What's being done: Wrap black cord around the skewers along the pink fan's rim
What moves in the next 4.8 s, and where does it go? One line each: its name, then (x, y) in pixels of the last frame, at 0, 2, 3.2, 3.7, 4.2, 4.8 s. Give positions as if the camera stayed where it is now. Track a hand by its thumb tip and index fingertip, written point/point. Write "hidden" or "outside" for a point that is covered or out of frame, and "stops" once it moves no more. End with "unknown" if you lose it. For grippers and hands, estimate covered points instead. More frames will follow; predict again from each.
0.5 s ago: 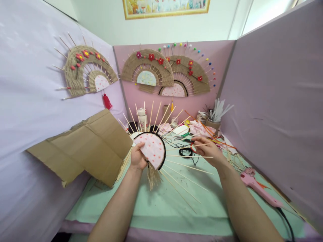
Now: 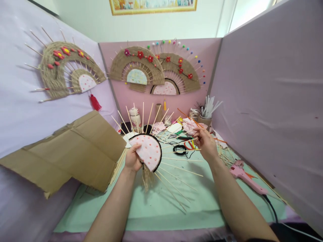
pink polka-dot fan with skewers: (147, 151) (156, 148) (149, 141) (153, 144) (148, 140) (146, 137)
left hand: (142, 145)/(146, 140) (151, 146)/(153, 141) (148, 144)/(148, 141) (151, 145)/(151, 144) (147, 143)/(147, 140) (144, 142)/(142, 135)

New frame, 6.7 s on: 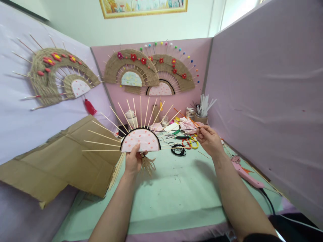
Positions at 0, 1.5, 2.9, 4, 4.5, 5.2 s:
pink polka-dot fan with skewers: (140, 140) (140, 139) (165, 133) (145, 144) stops
black cord: (178, 147) (175, 149) (176, 152) (176, 152) (176, 152) (181, 155)
left hand: (140, 144)/(137, 140) (138, 143)/(136, 140) (157, 152)/(156, 151) (152, 148)/(159, 146) (153, 148)/(157, 147) (155, 148)/(157, 146)
right hand: (200, 129)/(201, 129) (171, 162)/(173, 162) (176, 144)/(174, 144) (164, 163)/(164, 168) (178, 161)/(175, 165) (205, 167)/(207, 174)

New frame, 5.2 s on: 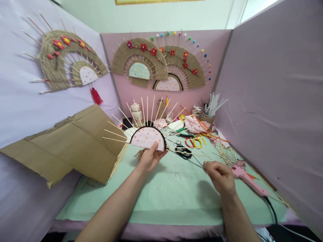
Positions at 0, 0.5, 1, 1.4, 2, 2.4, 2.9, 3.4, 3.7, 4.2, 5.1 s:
pink polka-dot fan with skewers: (148, 138) (149, 138) (150, 138) (153, 140) (151, 139) (148, 138) (149, 138) (152, 139) (158, 142) (163, 146) (154, 141)
black cord: (184, 153) (177, 152) (177, 153) (179, 150) (181, 149) stops
left hand: (158, 142)/(160, 141) (157, 142)/(161, 142) (157, 142)/(160, 142) (162, 146)/(167, 147) (159, 144)/(164, 144) (156, 142)/(160, 143) (156, 142)/(160, 142) (159, 144)/(164, 144) (165, 150)/(170, 151) (169, 155)/(176, 156) (161, 146)/(166, 145)
right hand: (208, 167)/(210, 174) (157, 181)/(161, 187) (175, 147)/(179, 151) (189, 136)/(193, 141) (195, 134)/(197, 136) (200, 137)/(206, 144) (213, 159)/(212, 160) (203, 135)/(205, 138) (198, 134)/(197, 133) (198, 133)/(199, 136) (210, 132)/(213, 140)

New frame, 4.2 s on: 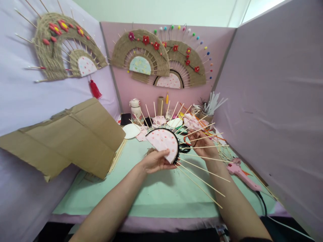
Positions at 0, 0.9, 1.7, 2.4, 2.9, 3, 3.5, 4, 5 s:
pink polka-dot fan with skewers: (164, 143) (155, 137) (158, 139) (164, 143) (164, 143) (163, 143) (156, 138) (156, 138) (164, 143)
left hand: (170, 151)/(176, 153) (162, 142)/(166, 142) (164, 144)/(168, 145) (168, 152)/(174, 149) (167, 153)/(173, 148) (167, 152)/(173, 147) (163, 147)/(167, 142) (163, 146)/(166, 141) (167, 152)/(171, 149)
right hand: (199, 131)/(199, 134) (210, 130)/(213, 138) (209, 128)/(210, 129) (200, 130)/(200, 129) (202, 131)/(199, 128) (202, 130)/(201, 129) (210, 129)/(213, 137) (220, 132)/(218, 134) (196, 132)/(196, 131)

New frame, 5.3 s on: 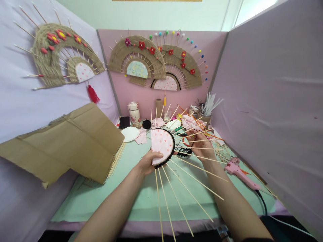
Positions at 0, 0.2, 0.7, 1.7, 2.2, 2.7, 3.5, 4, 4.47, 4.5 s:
pink polka-dot fan with skewers: (163, 145) (163, 145) (153, 140) (165, 149) (169, 154) (166, 153) (159, 146) (157, 144) (159, 147) (159, 147)
left hand: (164, 156)/(170, 148) (164, 156)/(171, 148) (159, 147)/(163, 141) (165, 162)/(173, 151) (165, 171)/(178, 155) (158, 166)/(174, 150) (155, 160)/(167, 142) (154, 156)/(165, 143) (153, 162)/(167, 144) (153, 162)/(167, 144)
right hand: (196, 132)/(197, 131) (196, 132)/(198, 131) (207, 129)/(209, 137) (197, 131)/(198, 130) (197, 131)/(198, 131) (197, 131)/(195, 131) (205, 129)/(206, 135) (210, 130)/(210, 133) (196, 132)/(197, 136) (195, 132)/(197, 137)

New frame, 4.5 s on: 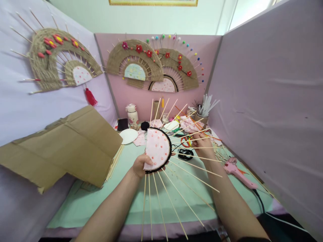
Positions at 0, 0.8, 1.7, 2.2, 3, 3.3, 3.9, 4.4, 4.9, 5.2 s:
pink polka-dot fan with skewers: (157, 149) (164, 158) (152, 146) (156, 152) (164, 159) (162, 158) (159, 154) (159, 154) (161, 154) (162, 156)
left hand: (151, 164)/(165, 146) (153, 165)/(173, 154) (146, 152)/(158, 138) (148, 159)/(163, 146) (153, 159)/(172, 152) (152, 157)/(171, 151) (151, 153)/(165, 145) (150, 153)/(164, 144) (152, 153)/(166, 146) (153, 155)/(168, 148)
right hand: (193, 133)/(194, 138) (193, 133)/(194, 137) (210, 131)/(209, 133) (199, 131)/(204, 131) (188, 136)/(192, 135) (182, 139)/(186, 138) (214, 131)/(215, 131) (219, 131)/(221, 132) (219, 131)/(221, 131) (214, 129)/(216, 130)

